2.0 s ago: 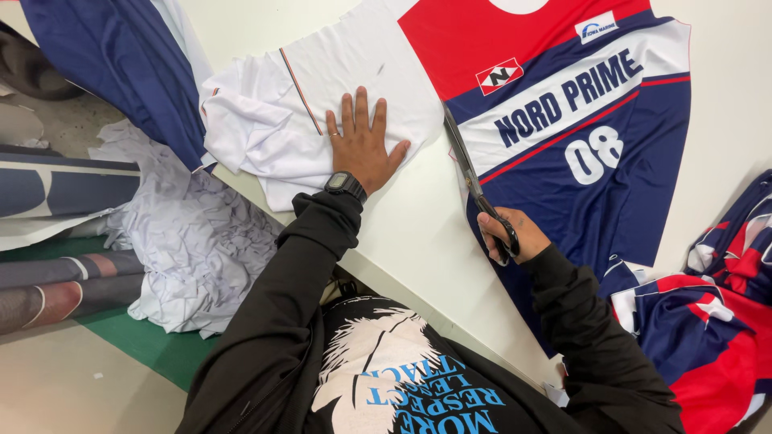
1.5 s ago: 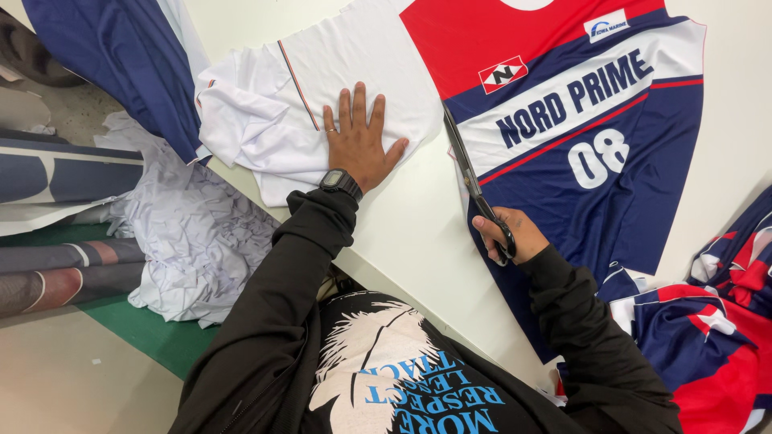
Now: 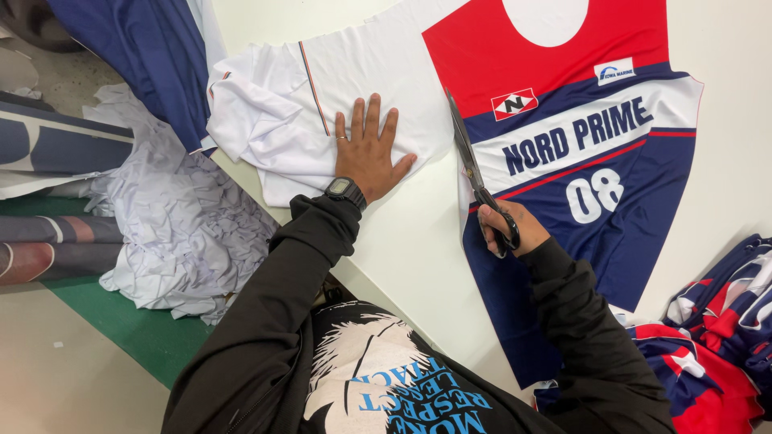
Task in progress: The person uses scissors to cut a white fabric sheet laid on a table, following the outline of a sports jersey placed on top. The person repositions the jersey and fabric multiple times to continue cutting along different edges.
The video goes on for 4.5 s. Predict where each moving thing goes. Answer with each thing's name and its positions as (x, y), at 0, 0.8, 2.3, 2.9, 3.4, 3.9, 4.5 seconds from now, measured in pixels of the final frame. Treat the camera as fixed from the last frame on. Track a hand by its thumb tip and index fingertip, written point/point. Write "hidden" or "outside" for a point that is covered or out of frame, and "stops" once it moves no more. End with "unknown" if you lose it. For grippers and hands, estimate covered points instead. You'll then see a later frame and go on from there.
black-handled scissors: (480, 186) (476, 181) (473, 146) (470, 135) (468, 131) (466, 115) (460, 100)
right hand: (480, 203)/(488, 228) (477, 200)/(488, 227) (476, 162)/(487, 189) (474, 150)/(484, 179) (465, 148)/(480, 171) (470, 131)/(481, 162) (463, 118)/(473, 144)

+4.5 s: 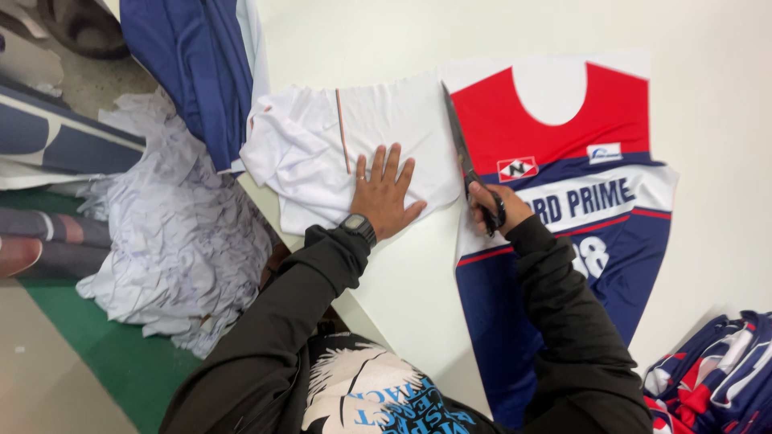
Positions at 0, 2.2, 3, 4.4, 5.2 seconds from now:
black-handled scissors: (469, 171) hidden (633, 215) (389, 334) (393, 325)
red, white and navy NORD PRIME 08 jersey panel: (567, 205) (582, 238) (563, 254) (560, 216) (560, 216)
left hand: (421, 204)/(408, 159) (420, 192)/(425, 152) (475, 153)/(486, 101) (357, 244)/(383, 218) (354, 248)/(380, 219)

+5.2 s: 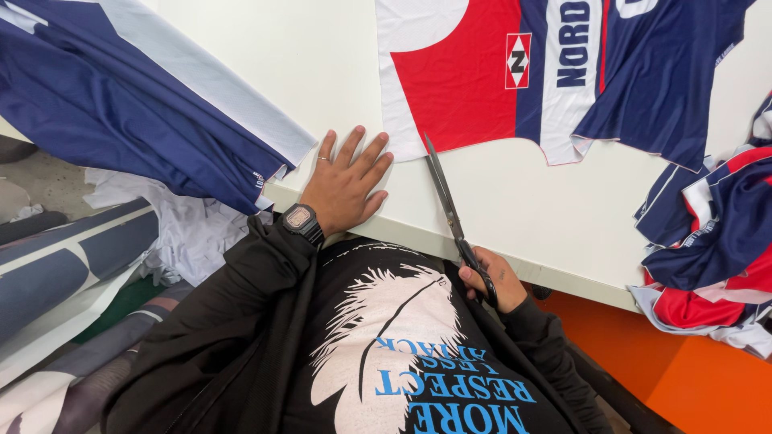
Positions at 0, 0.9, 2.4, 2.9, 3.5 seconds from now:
black-handled scissors: (458, 234) (457, 230) (450, 208) (445, 202) (445, 201)
right hand: (460, 266)/(466, 273) (455, 263)/(465, 269) (453, 241)/(460, 250) (445, 232)/(454, 242) (443, 233)/(454, 244)

